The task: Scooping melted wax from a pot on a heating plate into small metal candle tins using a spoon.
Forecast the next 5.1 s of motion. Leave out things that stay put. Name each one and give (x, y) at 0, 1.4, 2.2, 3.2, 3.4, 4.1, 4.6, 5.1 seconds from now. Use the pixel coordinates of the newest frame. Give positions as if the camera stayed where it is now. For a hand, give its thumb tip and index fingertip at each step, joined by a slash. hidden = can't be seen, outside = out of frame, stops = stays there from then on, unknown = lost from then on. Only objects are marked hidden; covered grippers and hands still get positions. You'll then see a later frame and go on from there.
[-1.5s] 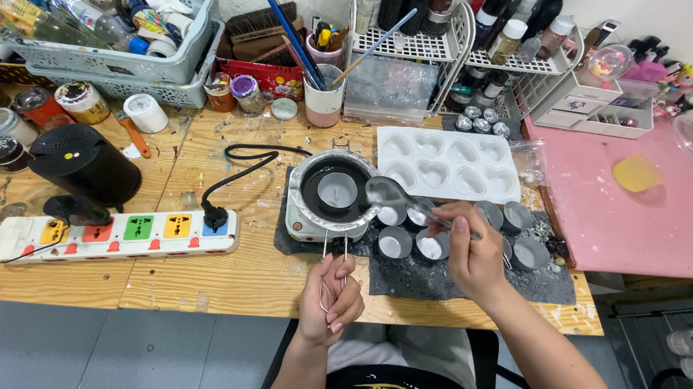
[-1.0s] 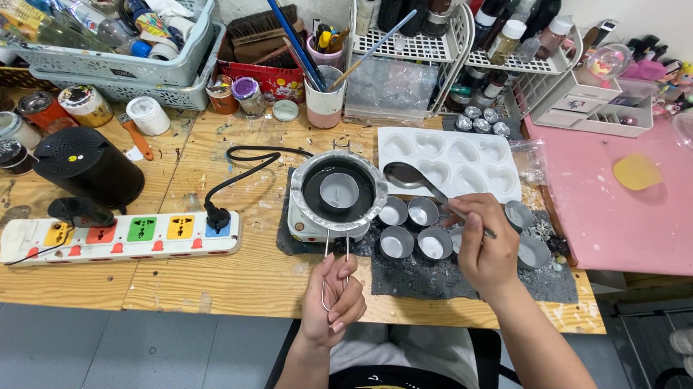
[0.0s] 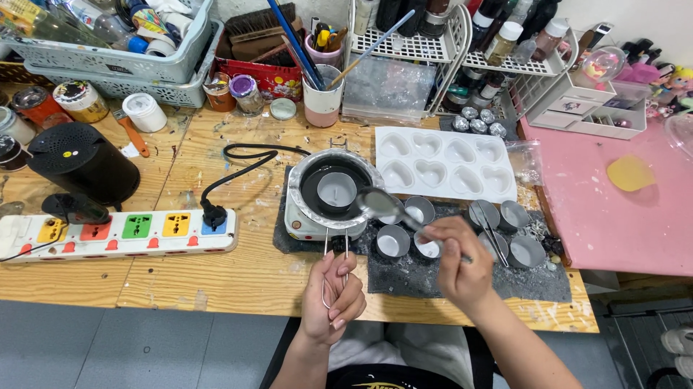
metal spoon: (408, 220) (422, 191) (390, 209) (369, 177) (368, 176) (374, 175) (376, 210) (348, 154)
small metal candle tin: (337, 190) (337, 190) (332, 193) (323, 190) (322, 192) (328, 194) stops
left hand: (328, 252)/(340, 275) (324, 252)/(340, 276) (325, 252)/(341, 276) (316, 251)/(332, 273) (307, 250)/(318, 274) (302, 248)/(315, 273) (309, 249)/(325, 272) (313, 251)/(336, 273)
right hand: (445, 237)/(430, 234) (465, 208)/(448, 202) (425, 229)/(415, 221) (397, 181)/(378, 168) (394, 177)/(380, 171) (403, 174)/(391, 167) (393, 194)/(391, 197) (351, 138)/(357, 138)

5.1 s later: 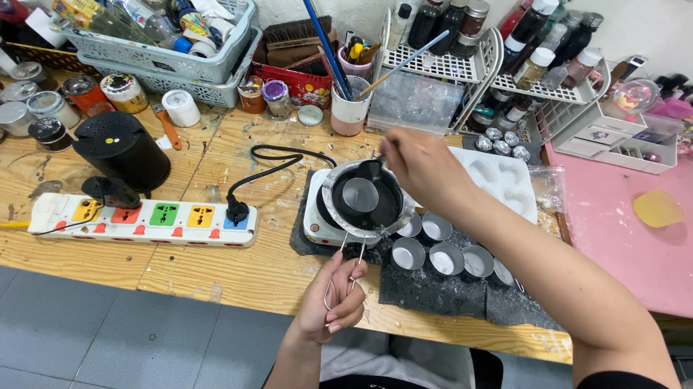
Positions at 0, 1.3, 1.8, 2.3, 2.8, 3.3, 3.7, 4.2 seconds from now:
metal spoon: (378, 162) (383, 164) (391, 167) (387, 187) (377, 172) (377, 179) (381, 182) (398, 183)
small metal candle tin: (360, 196) (381, 211) stops
right hand: (383, 147)/(389, 147) (419, 169)/(408, 170) (429, 176)/(416, 175) (427, 189)/(416, 191) (424, 163)/(408, 166) (426, 170)/(410, 173) (430, 172)/(415, 175) (421, 188)/(414, 181)

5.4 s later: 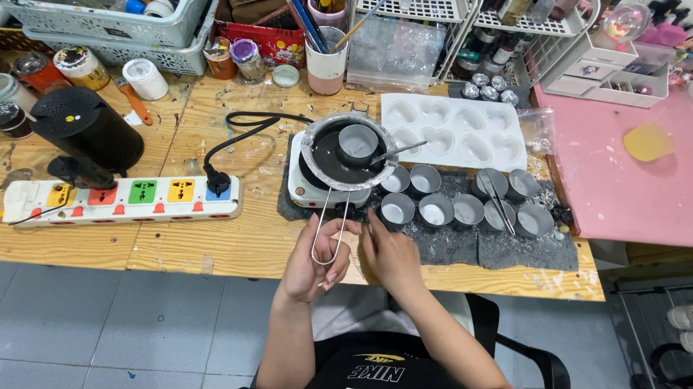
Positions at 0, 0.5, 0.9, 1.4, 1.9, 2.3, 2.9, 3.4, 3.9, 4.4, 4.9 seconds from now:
metal spoon: (392, 153) (392, 153) (392, 153) (392, 153) (392, 153) (392, 153) (392, 153) (392, 153) (392, 153) (392, 153) (378, 157)
metal melting pot with wire handle: (349, 151) (351, 153) (352, 153) (350, 153) (347, 155) (348, 154) (346, 153) (345, 154) (347, 154) (336, 164) (342, 154)
left hand: (311, 215)/(356, 232) (320, 223)/(358, 243) (319, 224)/(358, 245) (316, 224)/(356, 246) (316, 225)/(355, 247) (318, 225)/(358, 247) (323, 229)/(361, 250) (326, 229)/(363, 250) (334, 232)/(368, 252) (353, 222)/(380, 242) (349, 212)/(349, 234)
right hand: (362, 233)/(366, 212) (365, 227)/(368, 221) (368, 222)/(371, 216) (389, 220)/(390, 213) (391, 170)/(392, 161) (362, 234)/(365, 220) (399, 199)/(397, 191) (388, 226)/(391, 219) (369, 244)/(375, 239) (387, 177)/(384, 165) (396, 145)/(385, 149)

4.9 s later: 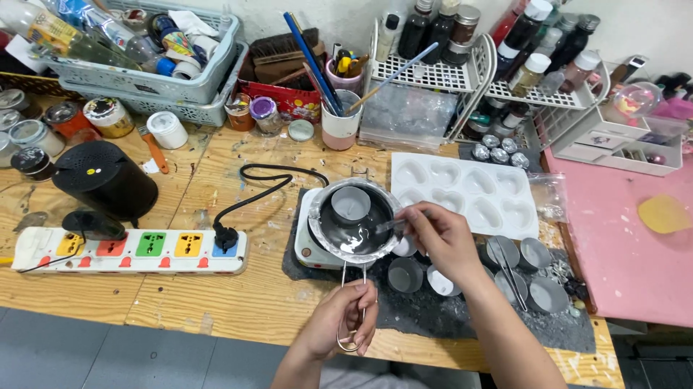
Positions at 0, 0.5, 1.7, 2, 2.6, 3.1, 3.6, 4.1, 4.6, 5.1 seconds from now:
metal spoon: (392, 224) (393, 220) (400, 203) (390, 214) (379, 226) (399, 201) (405, 219) (391, 213) (396, 204) (381, 222)
small metal candle tin: (350, 204) (350, 204) (353, 224) (358, 221) (353, 217) (347, 213) (342, 216) (352, 216) stops
right hand: (412, 216)/(399, 218) (414, 216)/(406, 216) (440, 210)/(432, 210) (420, 216)/(414, 216) (395, 244)/(395, 234) (421, 226)/(421, 223) (428, 201)/(416, 212) (437, 212)/(426, 214) (417, 223)/(419, 223) (397, 243)/(398, 236)

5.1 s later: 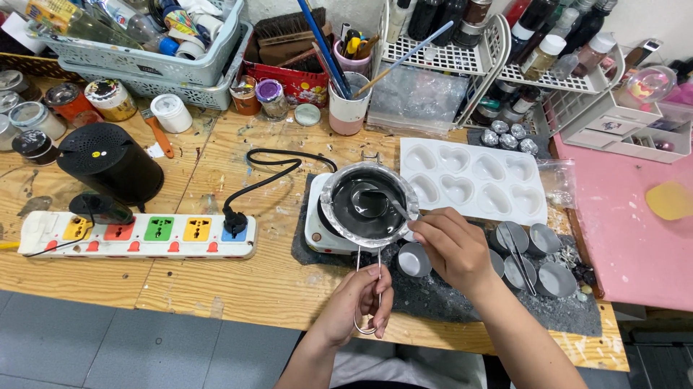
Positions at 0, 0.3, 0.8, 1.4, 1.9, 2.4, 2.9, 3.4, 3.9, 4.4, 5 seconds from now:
metal spoon: (396, 207) (396, 213) (391, 221) (384, 210) (389, 218) (385, 202) (398, 202) (385, 225) (375, 211) (383, 205) (388, 206)
small metal candle tin: (369, 202) (369, 204) (367, 211) (362, 211) (363, 220) (363, 197) (368, 198) (359, 213) (351, 205) (359, 198) (360, 201)
right hand: (413, 229)/(414, 222) (413, 231)/(415, 222) (415, 236)/(418, 229) (405, 229)/(405, 220) (416, 235)/(418, 228) (402, 227)/(405, 218) (414, 227)/(419, 221) (407, 245)/(409, 236) (401, 232)/(399, 226) (405, 229)/(404, 222) (416, 220)/(409, 218)

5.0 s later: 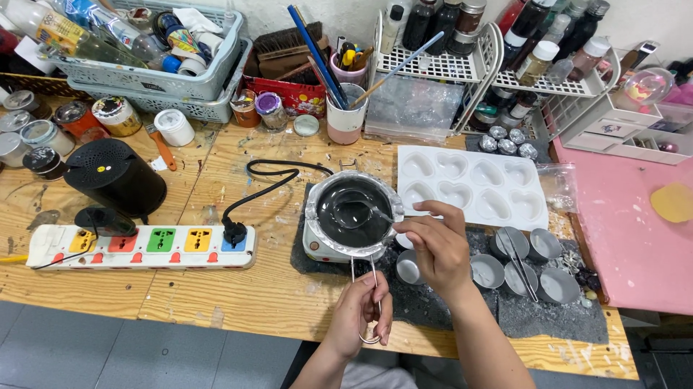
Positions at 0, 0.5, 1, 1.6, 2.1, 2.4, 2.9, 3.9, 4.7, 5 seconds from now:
metal spoon: (378, 214) (394, 210) (383, 219) (382, 219) (391, 234) (391, 210) (367, 239) (388, 214) (389, 220) (394, 214)
small metal candle tin: (351, 210) (362, 209) (347, 219) (356, 219) (352, 216) (341, 206) (349, 221) (353, 216) (344, 221) (345, 223)
right hand: (406, 227)/(400, 226) (420, 223)/(416, 223) (416, 215)/(403, 216) (400, 235)/(403, 233) (430, 265)/(427, 252) (429, 239)/(425, 232) (387, 280)/(389, 260) (425, 205)/(412, 211) (419, 205)/(404, 214) (438, 198)/(420, 206)

